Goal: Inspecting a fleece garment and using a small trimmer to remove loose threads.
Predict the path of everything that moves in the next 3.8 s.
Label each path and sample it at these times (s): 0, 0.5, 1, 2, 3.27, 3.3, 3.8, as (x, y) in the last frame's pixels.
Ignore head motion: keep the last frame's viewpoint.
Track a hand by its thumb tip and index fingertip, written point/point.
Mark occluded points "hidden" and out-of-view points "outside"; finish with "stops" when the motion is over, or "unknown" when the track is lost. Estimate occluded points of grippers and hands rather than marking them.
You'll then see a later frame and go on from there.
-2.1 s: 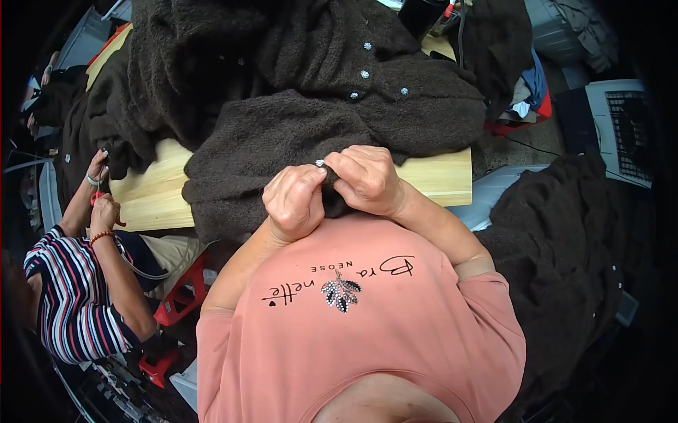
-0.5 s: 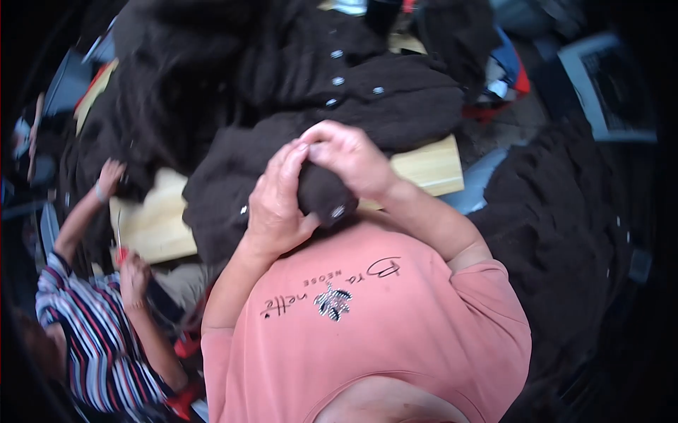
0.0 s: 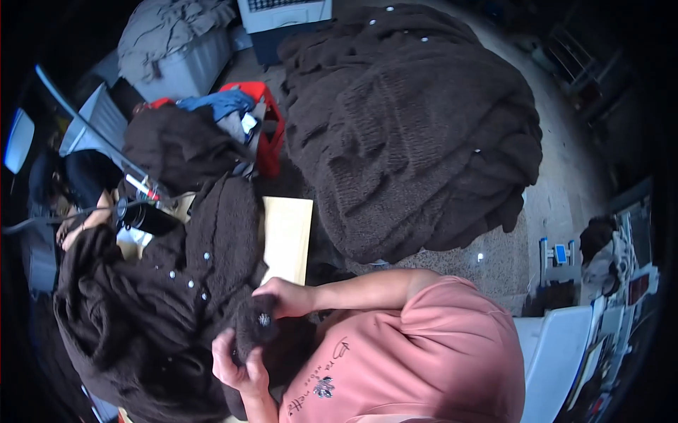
dark brown fleece cardigan: (265, 344) (212, 319) outside (333, 150) stops
left hand: (262, 345)/(229, 329) (132, 261)/(117, 241) (516, 0)/outside (387, 228)/(383, 226) (291, 378)/(271, 383) (291, 377)/(271, 383) (281, 343)/(258, 351)
right hand: (265, 328)/(254, 319) (347, 322)/(328, 304) (472, 236)/(456, 224) (469, 223)/(453, 226) (344, 298)/(345, 292) (340, 298)/(341, 292) (316, 291)/(319, 287)

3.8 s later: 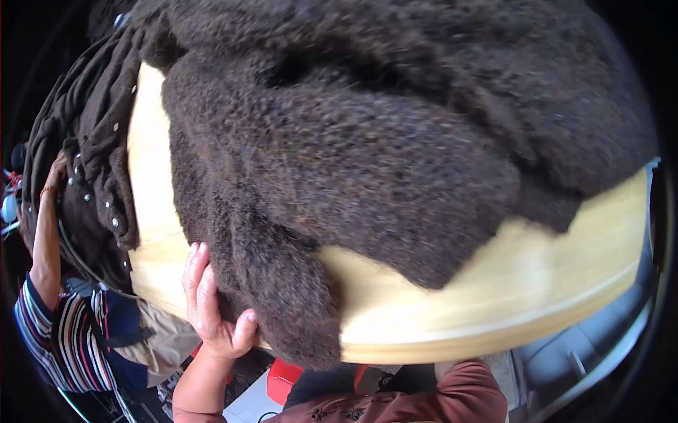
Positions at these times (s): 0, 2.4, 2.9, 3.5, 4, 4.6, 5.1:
dark brown fleece cardigan: (339, 159) hidden (152, 221) (76, 307) (95, 319) (61, 265) (91, 285)

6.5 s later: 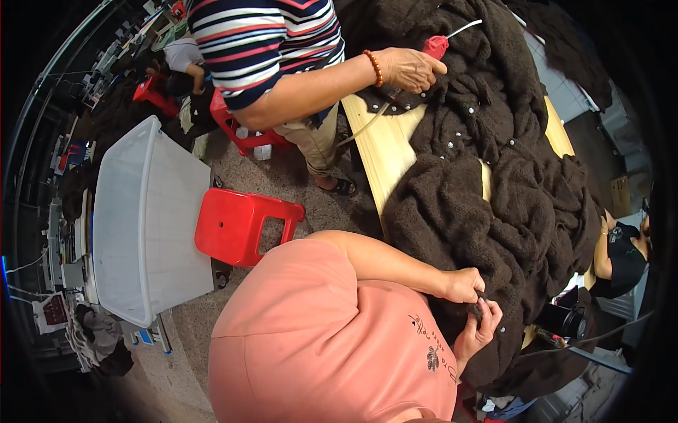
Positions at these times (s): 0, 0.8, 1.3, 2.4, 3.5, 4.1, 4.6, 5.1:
dark brown fleece cardigan: (461, 238) (458, 236) (454, 233) (458, 231) (483, 265) (477, 260) (480, 264) (480, 265)
left hand: (472, 305)/(472, 304) (481, 309)/(475, 304) (470, 305)/(468, 299) (464, 290)/(463, 288) (462, 289)/(461, 288) (461, 265)/(461, 266) (458, 291)/(458, 290) (450, 291)/(451, 292)
right hand: (474, 311)/(480, 303) (476, 316)/(481, 309) (471, 314)/(474, 306) (468, 294)/(467, 289) (468, 299)/(475, 294) (459, 295)/(459, 296) stops

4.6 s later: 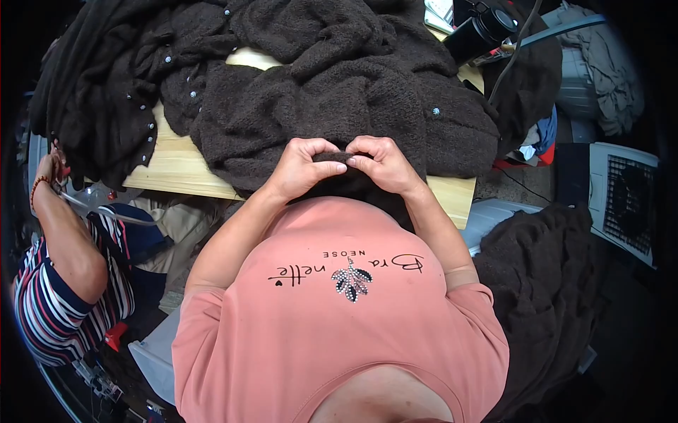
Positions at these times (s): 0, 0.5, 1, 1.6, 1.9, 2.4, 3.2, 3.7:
dark brown fleece cardigan: (323, 118) (325, 119) (328, 127) (348, 144) (370, 153) (330, 132) (339, 133) (333, 130)
left hand: (340, 162)/(340, 160) (339, 168)/(340, 167) (339, 160)/(341, 159) (329, 122)/(334, 121) (319, 104)/(327, 101) (300, 133)/(305, 130) (353, 164)/(355, 164) (325, 146)/(328, 146)
right hand: (350, 164)/(347, 159) (350, 164)/(350, 160) (369, 153)/(375, 138) (386, 208)/(397, 194) (483, 168)/(497, 161) (370, 166)/(368, 139) (372, 197)/(370, 195) (366, 176)/(360, 171)

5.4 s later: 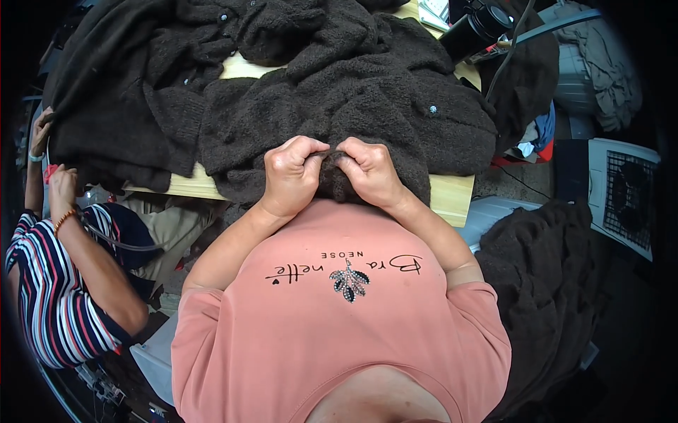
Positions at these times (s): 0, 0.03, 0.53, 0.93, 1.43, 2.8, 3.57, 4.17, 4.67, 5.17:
left hand: (315, 153)/(324, 148) (315, 153)/(323, 147) (318, 159)/(323, 153) (313, 148)/(313, 144) (329, 171)/(331, 171) (329, 139)/(331, 140) (325, 151)/(329, 145) (315, 154)/(320, 150) (317, 165)/(321, 155) (326, 171)/(326, 171)
right hand: (339, 161)/(341, 157) (339, 160)/(341, 158) (342, 153)/(338, 152) (382, 151)/(374, 132) (338, 164)/(336, 162) (379, 182)/(374, 172) (348, 159)/(337, 151) (340, 160)/(334, 155) (343, 165)/(336, 157) (342, 186)/(335, 167)

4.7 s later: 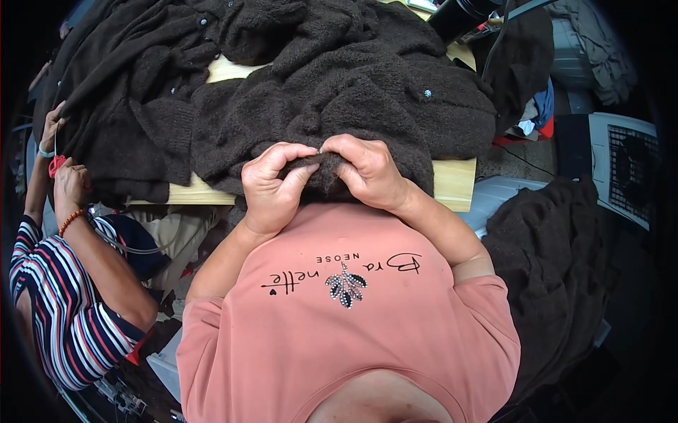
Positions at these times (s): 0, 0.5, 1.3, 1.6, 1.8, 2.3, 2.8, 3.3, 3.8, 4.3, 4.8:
dark brown fleece cardigan: (316, 122) (316, 123) (314, 123) (317, 127) (318, 126) (317, 126) (318, 123) (313, 122) (341, 128) (338, 139) (344, 148)
left hand: (309, 163)/(312, 153) (320, 167)/(320, 167) (312, 152)/(313, 155) (300, 142)/(301, 143) (299, 141)/(302, 142) (329, 162)/(333, 163) (321, 159)/(326, 153) (316, 160)/(321, 150) (311, 168)/(319, 159) (309, 158)/(319, 152) (317, 164)/(313, 140)
right hand: (336, 160)/(328, 153) (338, 182)/(328, 163) (330, 165)/(330, 149) (357, 179)/(355, 165) (369, 172)/(365, 162) (342, 183)/(338, 182) (345, 164)/(337, 158) (335, 155)/(328, 140) (339, 171)/(337, 162) (342, 160)/(347, 159) (387, 123)/(381, 117)

